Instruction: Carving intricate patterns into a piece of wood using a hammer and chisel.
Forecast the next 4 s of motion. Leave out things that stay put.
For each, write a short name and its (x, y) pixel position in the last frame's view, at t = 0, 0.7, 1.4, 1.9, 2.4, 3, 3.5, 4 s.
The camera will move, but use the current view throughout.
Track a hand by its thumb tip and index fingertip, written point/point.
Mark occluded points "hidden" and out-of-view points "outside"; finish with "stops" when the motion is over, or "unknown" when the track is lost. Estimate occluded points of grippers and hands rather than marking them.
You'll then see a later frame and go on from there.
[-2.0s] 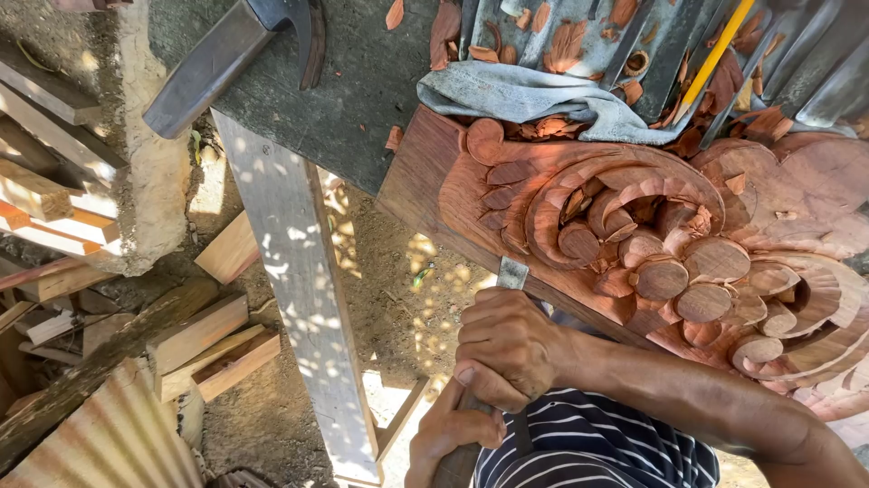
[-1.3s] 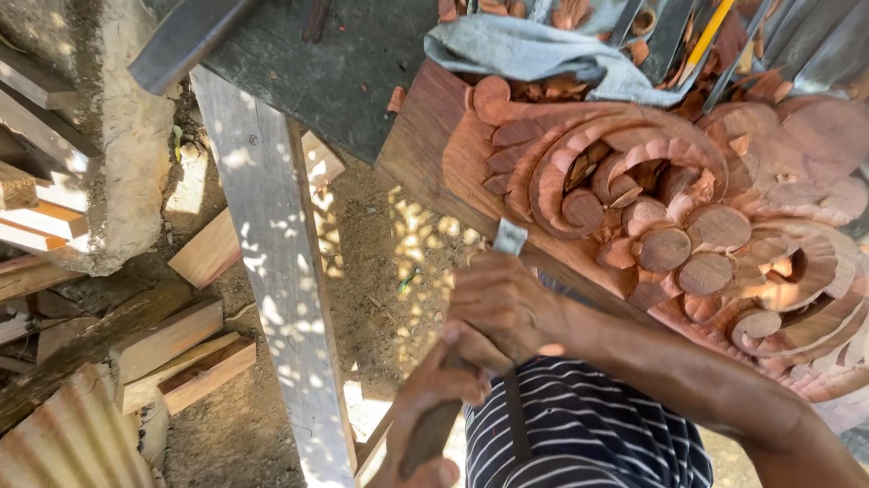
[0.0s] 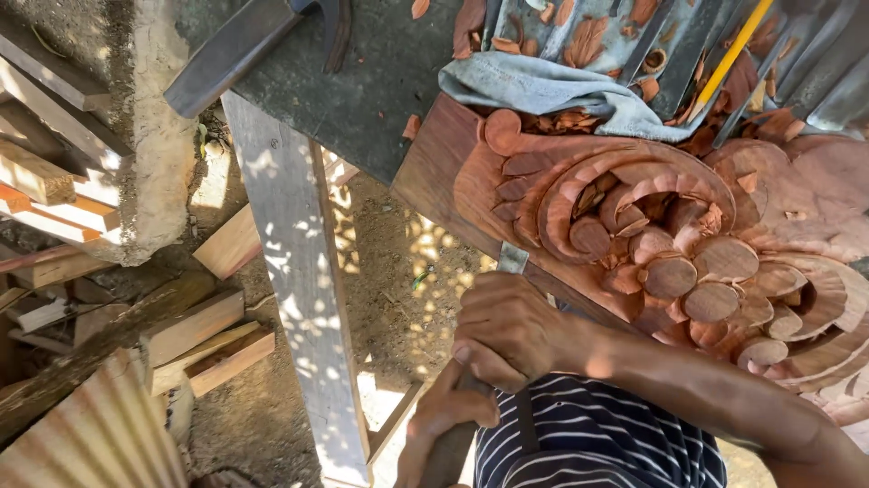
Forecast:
wide flat chisel with wooden handle: (475, 373) (446, 354) (473, 382) (453, 352) (444, 340) (426, 326) (393, 337) (449, 359)
left hand: (507, 428)/(513, 417) (402, 448)/(452, 399) (466, 447)/(477, 442) (459, 387)/(452, 392) (455, 394)/(442, 399) (394, 423)/(429, 374) (365, 463)/(407, 399) (488, 477)/(486, 462)
right hand: (471, 349)/(493, 356) (433, 332)/(458, 332) (448, 381)/(479, 377) (438, 322)/(455, 336) (427, 330)/(453, 330) (413, 315)/(437, 312) (408, 310)/(435, 306) (439, 347)/(463, 346)

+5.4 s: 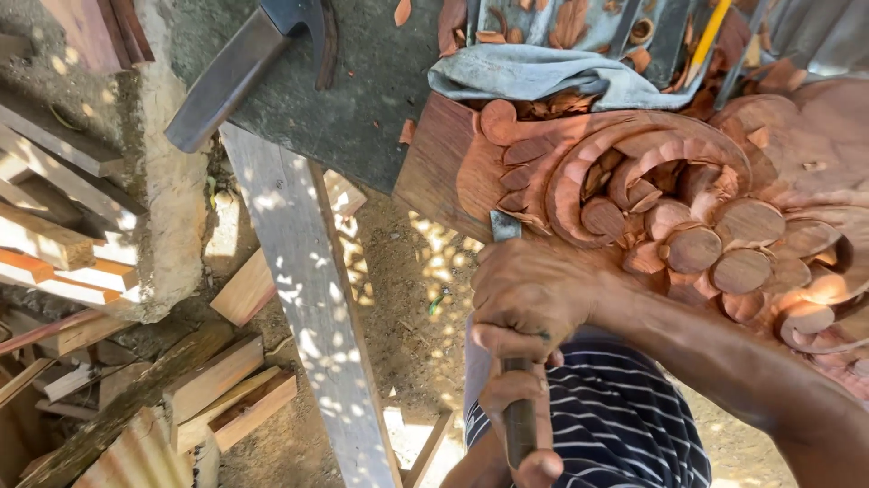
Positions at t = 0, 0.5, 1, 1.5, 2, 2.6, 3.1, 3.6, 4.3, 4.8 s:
wide flat chisel with wooden handle: (513, 346) (547, 401) (501, 351) (500, 348) (488, 342) (486, 339) (421, 315) (520, 390) (495, 352) (490, 350)
left hand: (554, 457)/(547, 379) (548, 468)/(562, 460) (525, 389)/(523, 404) (514, 376)/(510, 399) (493, 393)/(500, 407) (494, 380)/(493, 407) (354, 381)/(420, 341) unknown
right hand: (489, 332)/(519, 326) (532, 419)/(571, 399) (476, 343)/(509, 352) (470, 340)/(506, 355) (462, 335)/(496, 345) (458, 326)/(486, 339) (433, 296)/(451, 310) (488, 396)/(501, 381) (473, 334)/(493, 349) (464, 338)/(489, 348)

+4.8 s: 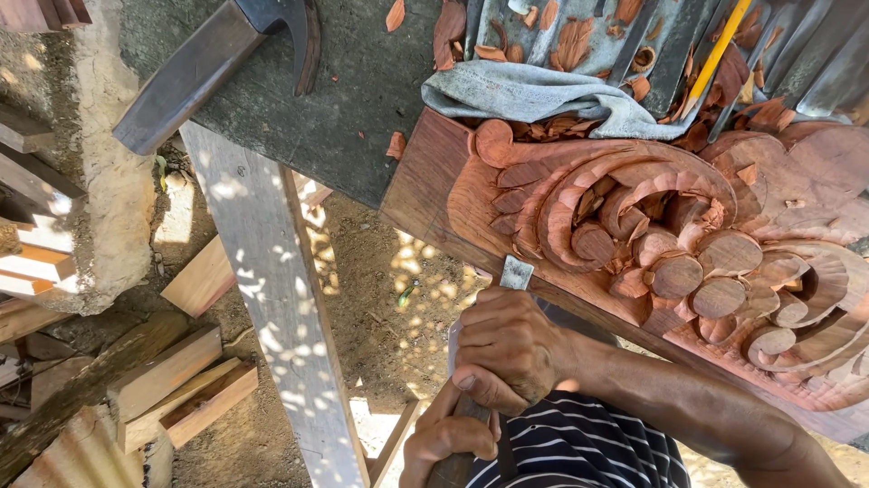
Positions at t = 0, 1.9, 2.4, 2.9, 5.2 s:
wide flat chisel with wooden handle: (482, 380) (502, 364) (499, 363) (512, 361) (483, 398)
left hand: (494, 439)/(493, 443) (516, 443)/(514, 431) (544, 409)/(529, 412) (545, 412)/(539, 418) unknown
right hand: (460, 373)/(481, 375) (466, 389)/(498, 369) (475, 367)/(496, 361) (489, 374)/(516, 360) (470, 407)/(495, 399)

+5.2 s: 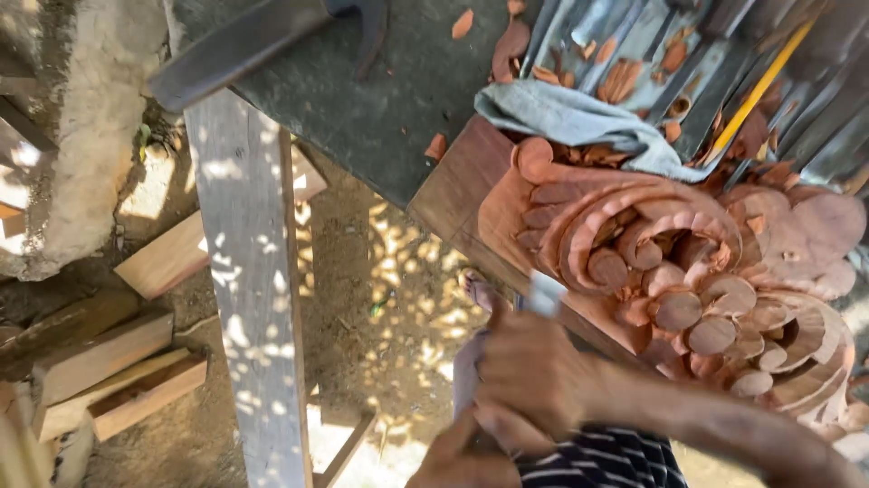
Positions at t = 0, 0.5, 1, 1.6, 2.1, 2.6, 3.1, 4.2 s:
wide flat chisel with wooden handle: (505, 404) (513, 376) (517, 374) (479, 368) (637, 446) outside outside outside
right hand: (493, 412)/(515, 406) (490, 376)/(517, 369) (494, 379)/(517, 379) (473, 348)/(492, 350) (585, 461)/(582, 435) outside/(830, 312) outside outside

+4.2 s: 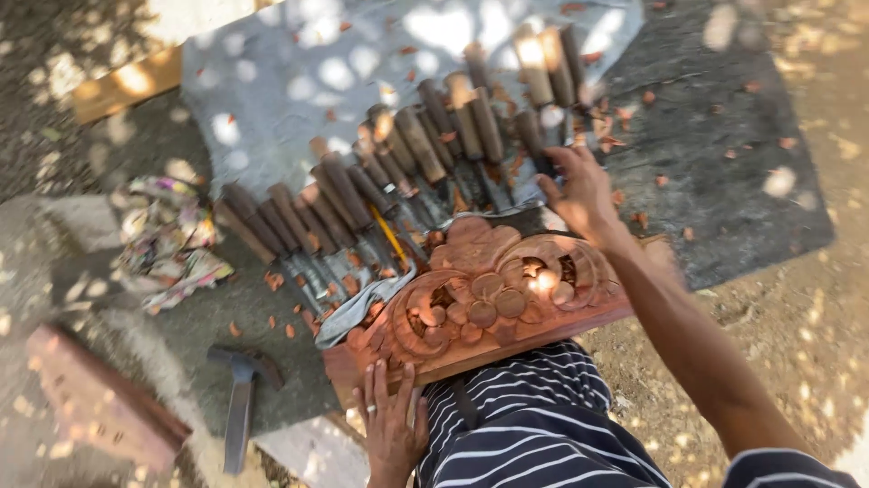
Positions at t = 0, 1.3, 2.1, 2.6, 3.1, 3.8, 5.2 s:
claw hammer: (240, 400) (240, 400) (240, 400) (240, 400) (245, 391) (225, 411) (243, 441)
narrow chisel with brown wooden handle: hidden (343, 236) (369, 301) (302, 409) (394, 403) (365, 412) (393, 401)
left hand: (419, 401)/(408, 367) (368, 269)/(364, 268) (377, 347)/(382, 352) (309, 422)/(308, 413) (259, 407)/(225, 381) (269, 405)/(257, 390) (293, 468)/(280, 441)
right hand: (537, 182)/(544, 155) (564, 214)/(578, 196) (400, 311)/(398, 283) (342, 383)/(318, 367) (380, 417)/(412, 364) (348, 444)/(363, 415) (384, 427)/(387, 399)

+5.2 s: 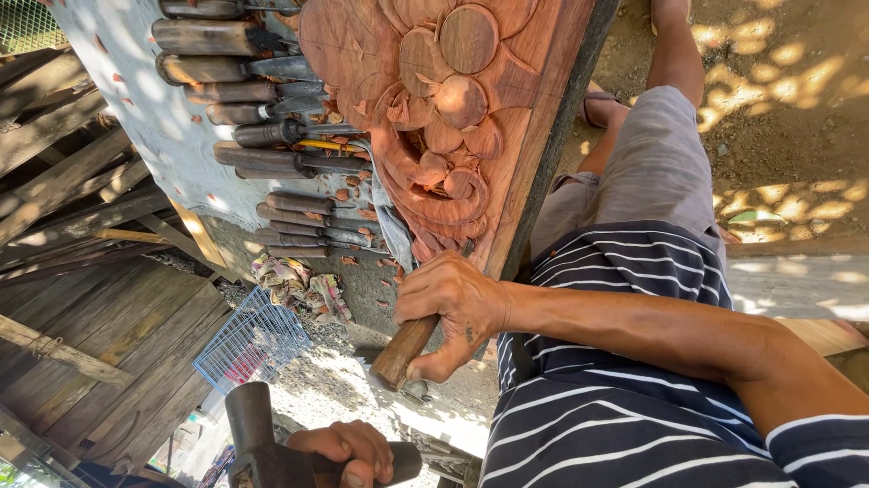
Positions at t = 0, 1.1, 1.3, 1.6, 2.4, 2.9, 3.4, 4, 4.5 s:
claw hammer: (306, 464) (307, 432) (330, 434) (315, 448) (314, 434) (344, 450) (409, 415) (409, 412) (380, 439)
narrow chisel with brown wooden handle: (421, 325) (414, 339) (408, 322) (414, 320) (414, 333) (425, 320) (463, 192) (472, 192) (484, 193)
left hand: (359, 460)/(338, 442) (356, 402)/(339, 406) (351, 419)/(343, 421) (374, 409)/(358, 431) (361, 406)/(347, 417) (385, 406)/(366, 417) (423, 413)/(404, 408) (411, 425)/(403, 407) (388, 453)/(366, 448)
right hand: (416, 369)/(420, 325) (396, 388)/(408, 340) (394, 368)/(406, 324) (407, 365)/(407, 320) (399, 377)/(417, 336) (422, 363)/(412, 319) (447, 227)/(438, 170) (476, 240)/(491, 224) (491, 230)/(492, 217)

